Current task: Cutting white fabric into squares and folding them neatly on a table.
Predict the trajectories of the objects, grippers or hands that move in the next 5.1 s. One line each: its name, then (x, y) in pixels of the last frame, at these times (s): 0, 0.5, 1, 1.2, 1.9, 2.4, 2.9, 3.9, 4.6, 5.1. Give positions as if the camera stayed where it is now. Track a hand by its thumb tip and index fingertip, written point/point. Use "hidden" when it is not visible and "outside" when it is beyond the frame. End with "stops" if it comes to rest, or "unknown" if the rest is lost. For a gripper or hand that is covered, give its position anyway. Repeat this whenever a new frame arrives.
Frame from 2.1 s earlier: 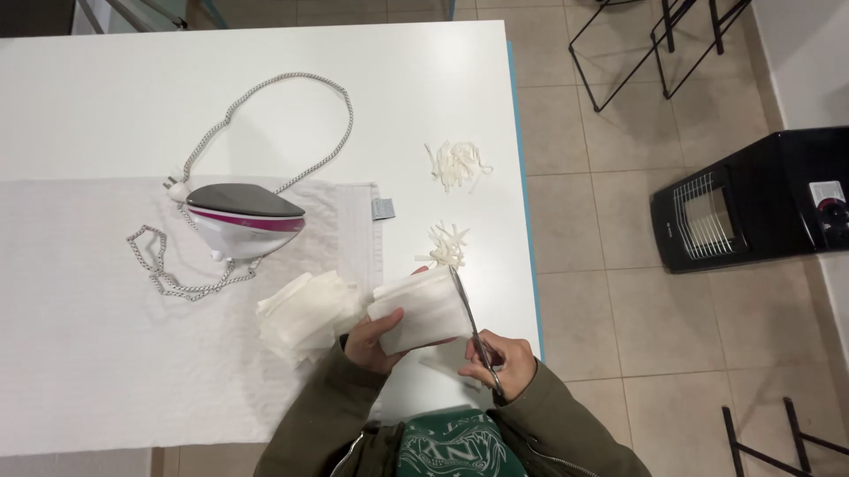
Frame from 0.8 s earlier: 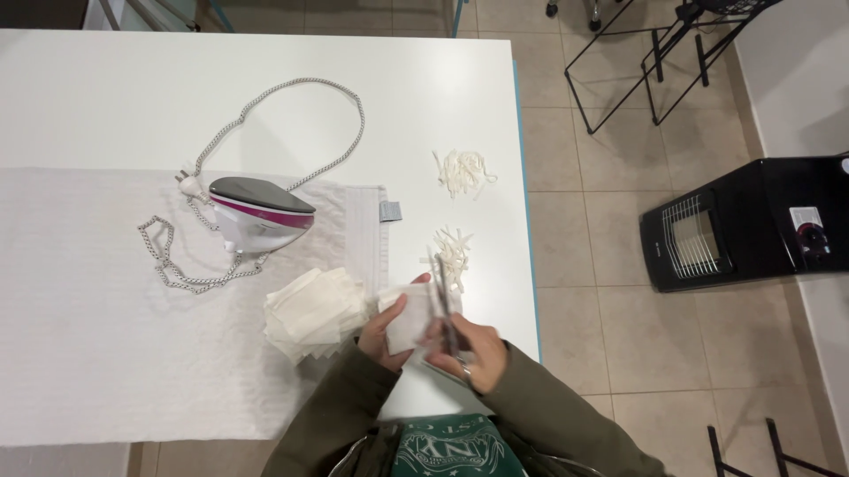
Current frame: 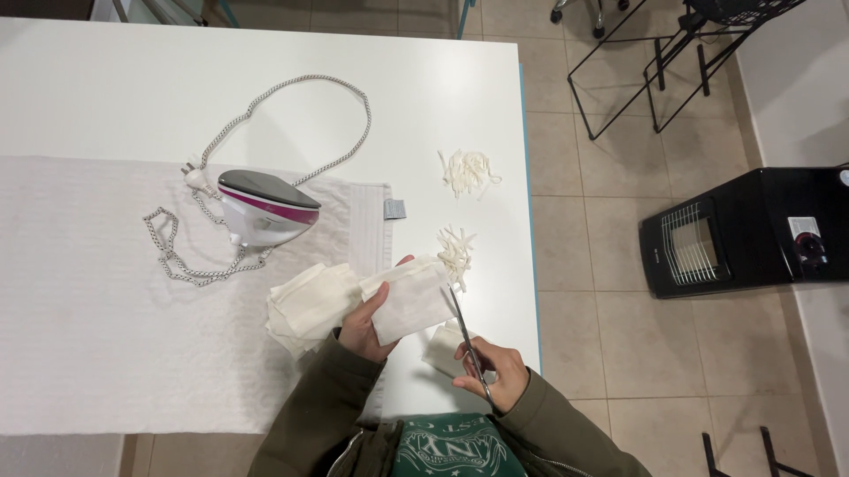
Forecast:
metal scissors: (468, 344) (472, 339) (475, 335) (473, 330) (496, 312) (469, 320) (465, 326) (472, 363) (474, 362) (475, 353)
white fabric square: (409, 299) (412, 299) (428, 305) (433, 303) (331, 275) (326, 301) stops
white fabric square: (447, 351) (447, 351) (447, 351) (447, 351) (447, 351) (447, 351) (448, 376) (410, 319) (411, 318) (421, 328)
left hand: (385, 282)/(414, 261) (389, 282)/(419, 261) (405, 290)/(431, 272) (406, 291)/(431, 273) (318, 288)/(315, 259) (401, 341)/(382, 294) (433, 387)/(452, 358) (391, 310)/(413, 300) (388, 307)/(412, 298) (399, 318)/(423, 310)
right hand: (451, 385)/(459, 361) (459, 378)/(474, 372) (459, 373)/(471, 362) (455, 364)/(468, 354) (484, 334)/(496, 323) (464, 346)/(474, 331) (453, 361)/(462, 338) (457, 409)/(469, 387) (460, 404)/(479, 396) (459, 399)/(472, 380)

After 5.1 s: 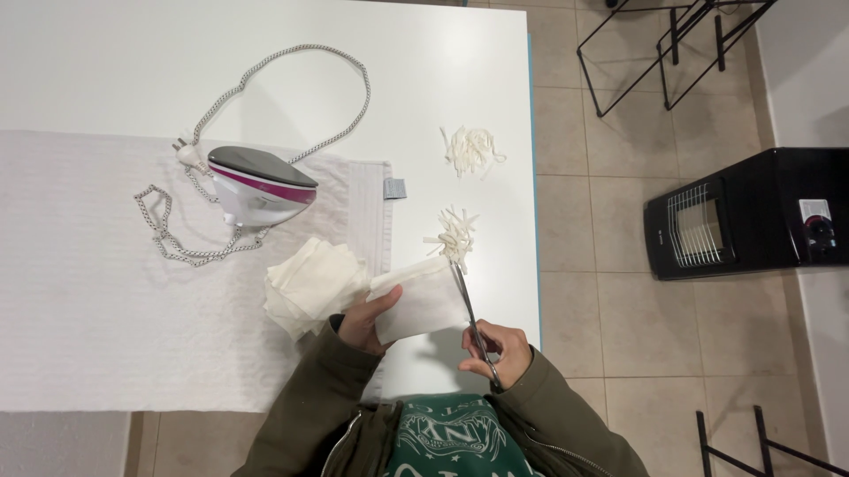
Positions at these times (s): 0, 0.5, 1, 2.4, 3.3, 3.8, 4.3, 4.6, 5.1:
metal scissors: (474, 325) (471, 314) (488, 253) (462, 328) (466, 313) (470, 306) (468, 306) (468, 299) (446, 320)
white fabric square: (419, 299) (420, 290) (433, 281) (400, 282) (412, 281) (419, 283) (420, 284) (422, 279) (301, 269)
left hand: (396, 290)/(422, 281) (403, 279)/(422, 270) (404, 279)/(419, 263) (384, 271)/(402, 259) (399, 272)/(417, 262) (407, 279)/(422, 266) (411, 278)/(423, 267) (411, 271)/(421, 265) (303, 272)/(290, 247)
right hand: (457, 370)/(471, 351) (454, 344)/(468, 342) (451, 279)/(469, 269) (448, 368)/(460, 351) (454, 352)/(460, 339) (452, 342)/(460, 328) (450, 338)/(463, 332) (451, 326)/(465, 326) (475, 337)/(453, 311)

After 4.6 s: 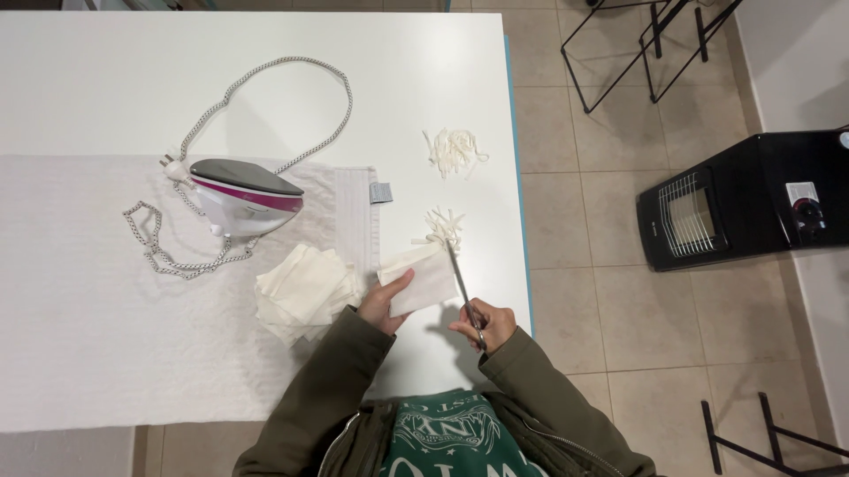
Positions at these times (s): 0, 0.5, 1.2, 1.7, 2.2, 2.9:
metal scissors: (466, 298) (446, 320) (426, 308) stops
white fabric square: (419, 280) (299, 274) stops
bunch of short fabric trimmings: (443, 231) (443, 231) (421, 208) (434, 115) (447, 160) (534, 397)
bunch of thin fabric trimmings: (454, 151) (454, 151) (454, 151) (435, 113) (446, 164) (503, 379)
left hand: (408, 273)/(419, 266) (301, 278)/(288, 254) (329, 306)/(316, 286) (343, 308)/(331, 286) (354, 311)/(347, 285) (517, 372)/(523, 352)
right hand: (450, 326)/(464, 326) (475, 336)/(453, 311) (407, 235)/(402, 197) (414, 156)/(413, 126) (456, 153)/(451, 157) (512, 300)/(498, 322)

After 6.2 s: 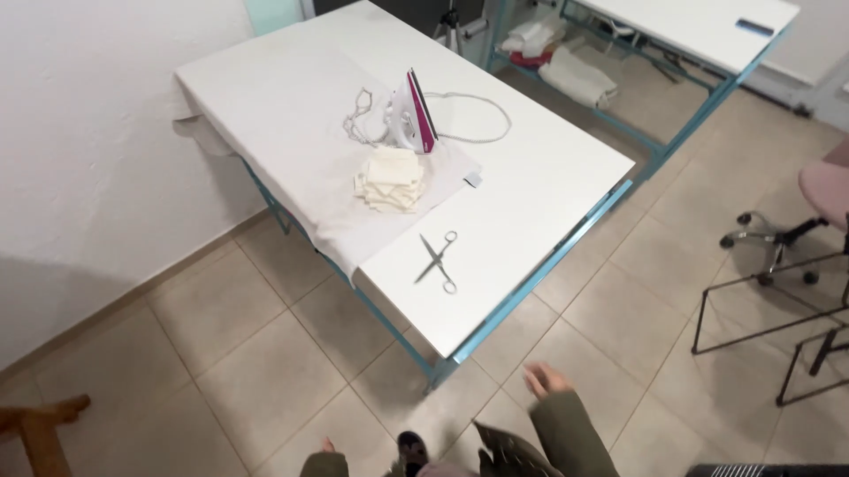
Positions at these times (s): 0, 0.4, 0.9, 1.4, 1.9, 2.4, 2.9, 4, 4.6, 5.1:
metal scissors: (438, 260) (434, 278) (389, 208) (296, 153) (302, 145) stops
white fabric square: (393, 170) (393, 170) (393, 170) (393, 170) (386, 139) (403, 165) (417, 159) (439, 178) (424, 200) (434, 198)
right hand: (525, 374)/(525, 368) (450, 306)/(454, 284) (408, 255)/(407, 241) (326, 208)/(325, 191) (391, 192)/(394, 196) (406, 181)/(409, 174) (421, 181)/(423, 169) (450, 183)/(459, 166) (444, 212)/(427, 209) (467, 217)/(438, 209)

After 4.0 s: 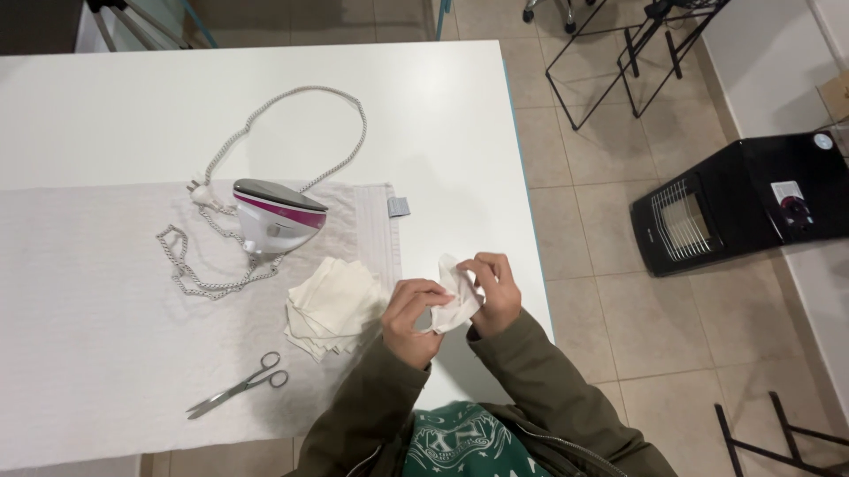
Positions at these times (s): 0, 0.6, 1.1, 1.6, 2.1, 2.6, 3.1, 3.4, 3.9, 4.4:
white fabric square: (454, 297) (438, 317) (455, 313) (451, 331) (449, 358) (442, 320) (446, 322) (439, 316) (447, 308) (449, 304)
left hand: (446, 312)/(446, 297) (407, 290)/(429, 312) (415, 310)/(451, 329) (413, 310)/(448, 326) (408, 306)/(435, 347) (436, 325)/(424, 315) (429, 328)/(418, 320) (421, 304)/(407, 283) (425, 296)/(418, 296) (426, 291)/(420, 299)
right hand: (462, 286)/(463, 267) (471, 311)/(442, 317) (486, 288)/(462, 314) (481, 310)/(454, 326) (496, 331)/(485, 340) (471, 329)/(472, 318) (469, 319)/(480, 292) (470, 298)/(482, 277) (467, 279)/(452, 287) (468, 280)/(470, 289)

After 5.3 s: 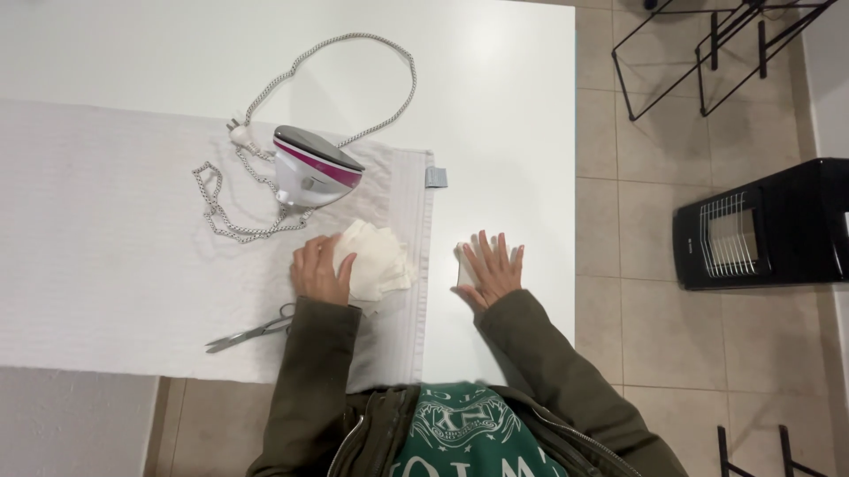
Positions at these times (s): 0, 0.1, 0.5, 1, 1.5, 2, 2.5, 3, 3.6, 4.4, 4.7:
white fabric square: (363, 257) (363, 257) (421, 281) (444, 288) (435, 305) (436, 302) (449, 312) (448, 310) (442, 294) (471, 305) (452, 314)
left hand: (352, 256)/(340, 238) (346, 251)/(334, 235) (414, 300)/(411, 293) (421, 310)/(418, 292) (420, 307)/(413, 283) (431, 309)/(422, 276) (441, 316)/(428, 279) (439, 319)/(427, 275) (430, 287)/(419, 291) (450, 310)/(436, 314) (442, 296)/(412, 294)
right hand: (458, 289)/(463, 249) (462, 292)/(469, 252) (424, 310)/(417, 293) (434, 308)/(428, 303) (446, 303)/(444, 303) (446, 307)/(446, 299) (457, 299)/(457, 298) (453, 306)/(453, 298) (436, 330)/(428, 322) (470, 281)/(482, 262) (459, 307)/(468, 303)

